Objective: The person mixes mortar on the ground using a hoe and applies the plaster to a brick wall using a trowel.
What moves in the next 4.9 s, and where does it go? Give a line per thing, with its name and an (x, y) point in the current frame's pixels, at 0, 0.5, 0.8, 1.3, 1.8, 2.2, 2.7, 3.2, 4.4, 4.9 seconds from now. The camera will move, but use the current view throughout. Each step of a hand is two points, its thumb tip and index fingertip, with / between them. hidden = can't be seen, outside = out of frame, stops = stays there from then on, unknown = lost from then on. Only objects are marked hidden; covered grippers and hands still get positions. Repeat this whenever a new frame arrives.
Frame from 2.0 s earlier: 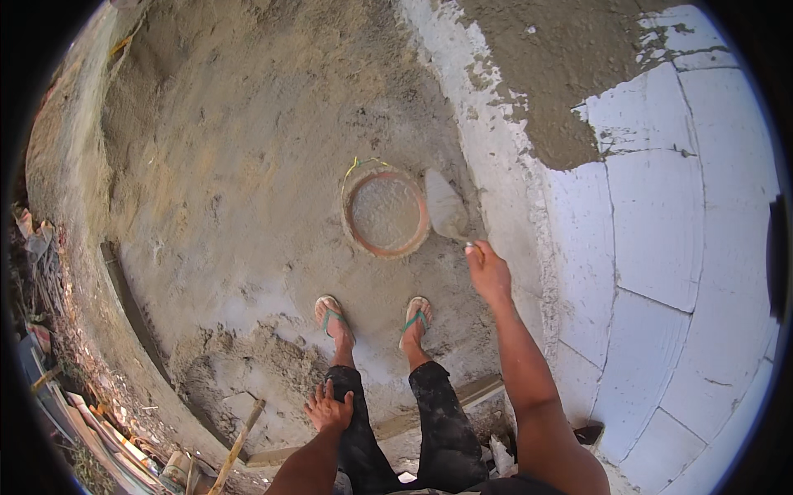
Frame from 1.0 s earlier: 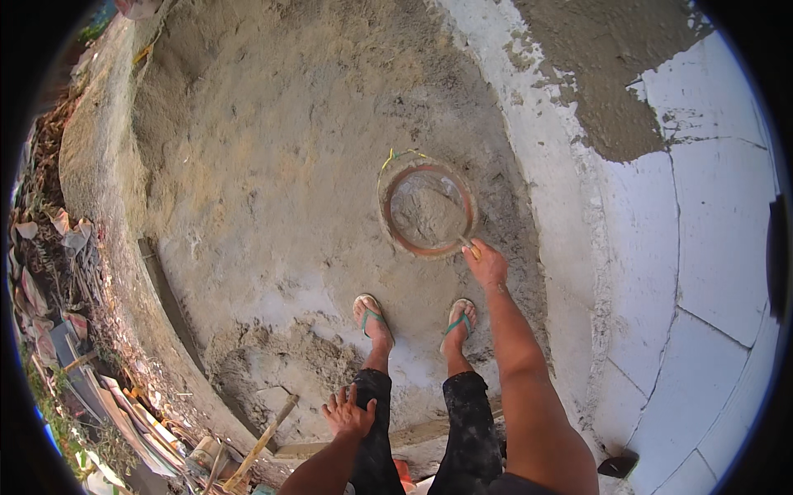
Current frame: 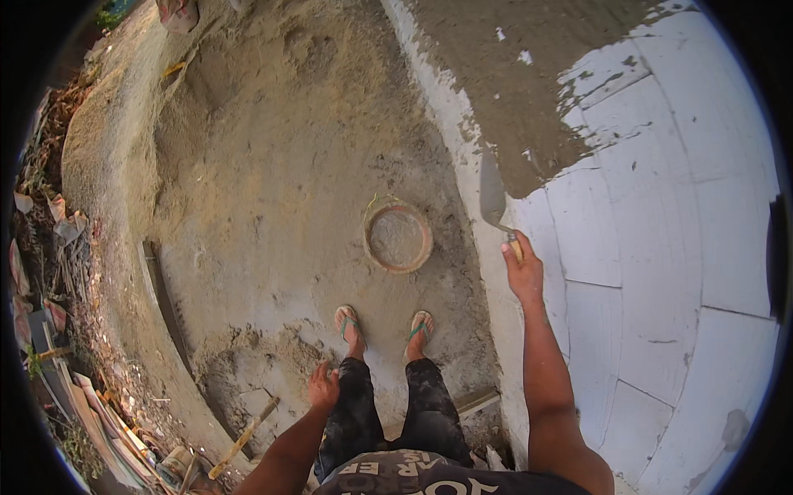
pointed trowel with wooden handle: (494, 203) (404, 240) (398, 247) (413, 248) (694, 140) (411, 245) (398, 245) (410, 242) (455, 240) (426, 227)
left hand: (336, 373)/(326, 362) (361, 381)/(343, 367) (360, 378)/(342, 365) (325, 384)/(311, 373) (293, 375)/(284, 371) (353, 366)/(341, 351) (361, 389)/(346, 375) (364, 382)/(348, 365) (322, 352)/(312, 341) (365, 376)/(349, 362)
right hand: (502, 246)/(512, 235) (411, 259)/(414, 252) (415, 264)/(419, 256) (449, 281)/(453, 260) (678, 210)/(682, 194) (436, 262)/(445, 254) (404, 264)/(410, 260) (423, 267)/(429, 262) (469, 269)/(480, 266) (420, 247)/(425, 242)

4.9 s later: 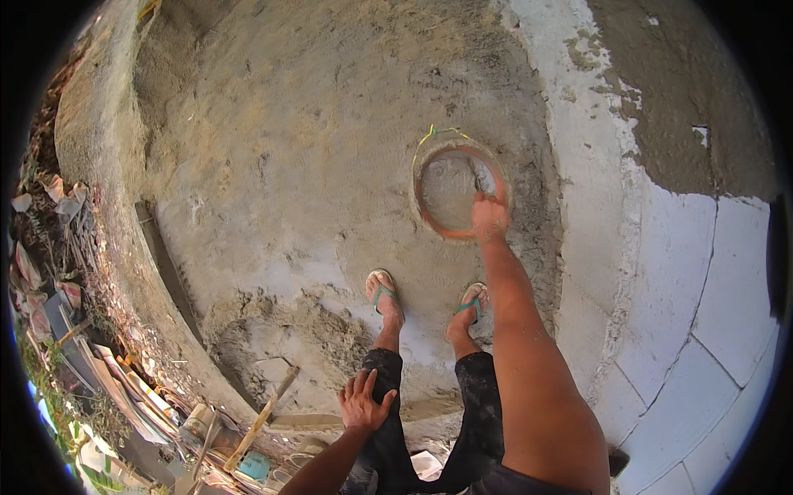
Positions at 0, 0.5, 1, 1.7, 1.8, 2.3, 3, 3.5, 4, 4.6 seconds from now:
pointed trowel with wooden handle: (480, 179) (447, 206) (628, 343) (767, 215) (556, 227) (451, 194) (447, 226) (705, 255) (468, 318) (495, 293)
orange mortar bucket with yellow-green handle: (460, 189) (460, 189) (460, 189) (460, 189) (460, 189) (460, 189) (460, 189) (460, 189) (460, 189) (443, 243)
left hand: (391, 394)/(370, 371) (384, 393)/(362, 371) (330, 397)/(310, 381) (334, 381)/(321, 361) (361, 384)/(350, 363) (397, 409)/(377, 386) (394, 406)/(376, 384) (394, 417)/(374, 398) (404, 302)/(401, 296) (452, 273)/(448, 274)
right hand: (470, 208)/(476, 201) (466, 238)/(473, 231) (656, 404)/(670, 340) (741, 319)/(738, 291) (573, 288)/(579, 271) (465, 219)/(469, 211) (469, 267)/(478, 249) (667, 318)/(666, 308) (468, 359)/(476, 348) (500, 332)/(511, 318)

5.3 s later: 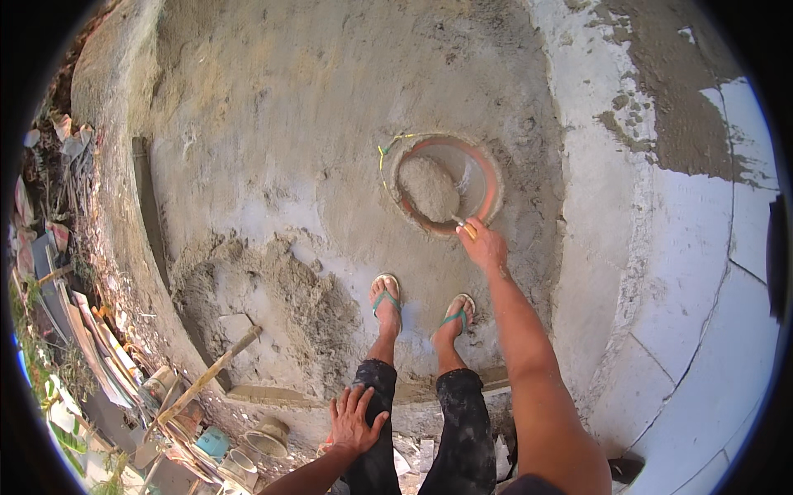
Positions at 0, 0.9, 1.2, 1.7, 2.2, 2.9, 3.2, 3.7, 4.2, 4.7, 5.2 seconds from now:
pointed trowel with wooden handle: (436, 198) hidden (612, 191) (452, 196) (454, 202) hidden (503, 190) (449, 195) (449, 211) (693, 228) (483, 194)
left hand: (389, 421)/(373, 394) (327, 405)/(314, 389) (385, 406)/(372, 385) (388, 406)/(366, 382) (388, 399)/(367, 373) (358, 381)/(344, 360) (396, 401)/(382, 375) (392, 408)/(373, 383) (387, 401)/(370, 374) (385, 388)/(371, 364) (388, 397)/(368, 373)

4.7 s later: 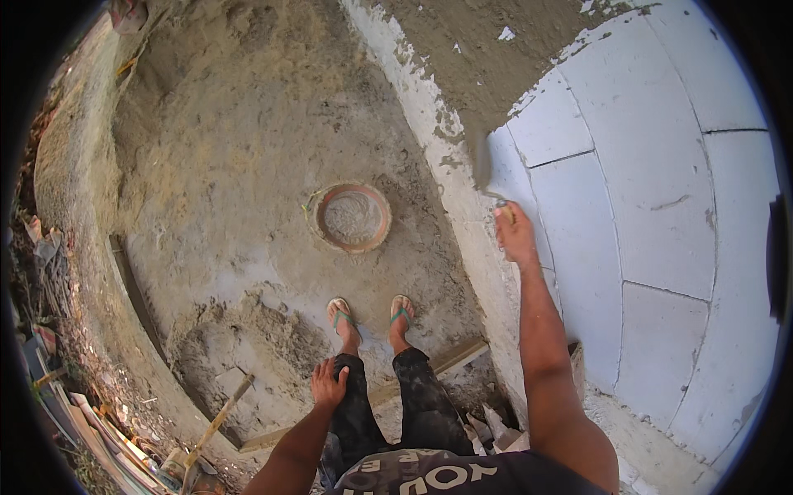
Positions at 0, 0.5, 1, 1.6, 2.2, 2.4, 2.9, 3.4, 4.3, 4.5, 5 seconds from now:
pointed trowel with wooden handle: (482, 170) (368, 218) (342, 234) (382, 235) (402, 216) (371, 203) (345, 231) (351, 241) hidden hidden (362, 179)
left hand: (346, 370)/(332, 358) (353, 380)/(334, 370) (351, 382)/(333, 373) (320, 373)/(306, 364) (354, 381)/(339, 367) (359, 384)/(340, 372) (356, 386)/(337, 377) (330, 379)/(314, 370) (253, 325)/(242, 316) (255, 318)/(243, 304) (184, 253)/(178, 245)
right hand: (494, 217)/(494, 212) (389, 233)/(394, 227) (364, 245)/(371, 238) (419, 263)/(416, 251) (422, 246)/(431, 234) (387, 224)/(388, 214) (367, 243)/(371, 235) (380, 271)/(385, 250) (465, 371)/(467, 363) (452, 373)/(452, 363) (367, 224)/(381, 218)

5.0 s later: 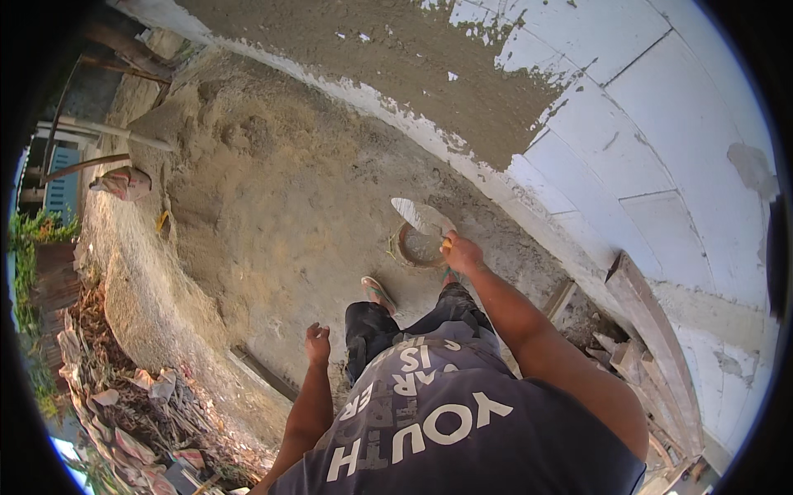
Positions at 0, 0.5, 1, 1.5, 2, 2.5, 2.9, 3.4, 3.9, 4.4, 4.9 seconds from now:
pointed trowel with wooden handle: (428, 222) (463, 347) (395, 268) (424, 263) (431, 241) (437, 245) (521, 184) (424, 263) (431, 238) (473, 256) (445, 234)
left hand: (330, 328)/(321, 325) (242, 255)/(239, 256) (346, 164)/(354, 156) (334, 165)/(349, 164) (328, 162)/(342, 161) (344, 144)/(358, 143) (352, 135)/(364, 133) (330, 162)/(348, 160) (333, 158)/(349, 156) stops
right hand: (447, 249)/(453, 240) (442, 350)/(456, 348) (372, 282)/(375, 286) (414, 252)/(409, 259) (414, 236)/(413, 237) (423, 223)/(423, 232) (489, 155)/(494, 166) (416, 249)/(411, 254) (411, 240)/(410, 241) (478, 219)/(474, 224) (427, 224)/(426, 229)

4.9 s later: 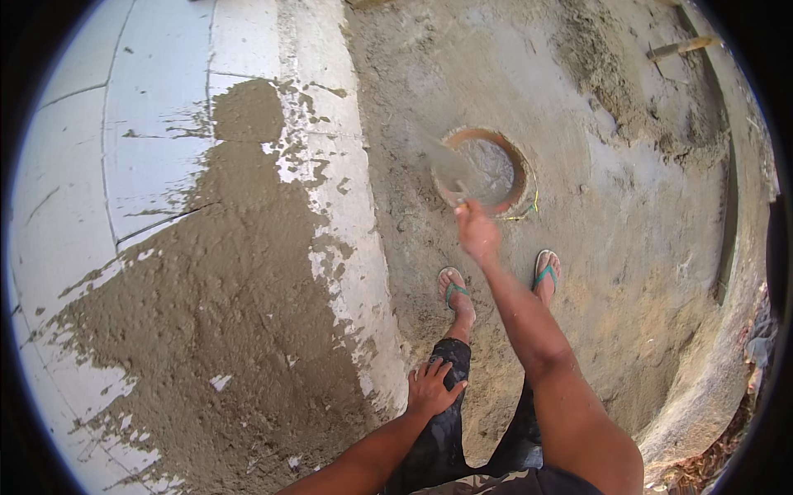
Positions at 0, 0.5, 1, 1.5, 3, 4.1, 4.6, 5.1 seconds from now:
pointed trowel with wooden handle: (451, 173) (480, 177) (486, 173) (361, 14) (506, 139) (495, 174) (487, 179) (441, 168)
right hand: (460, 209)/(468, 202) (485, 195)/(492, 196) (498, 201)/(499, 197) (289, 108)/(306, 94) (511, 180)/(515, 169) (498, 190)/(508, 189) (506, 204)/(507, 203) (399, 200)/(414, 194)

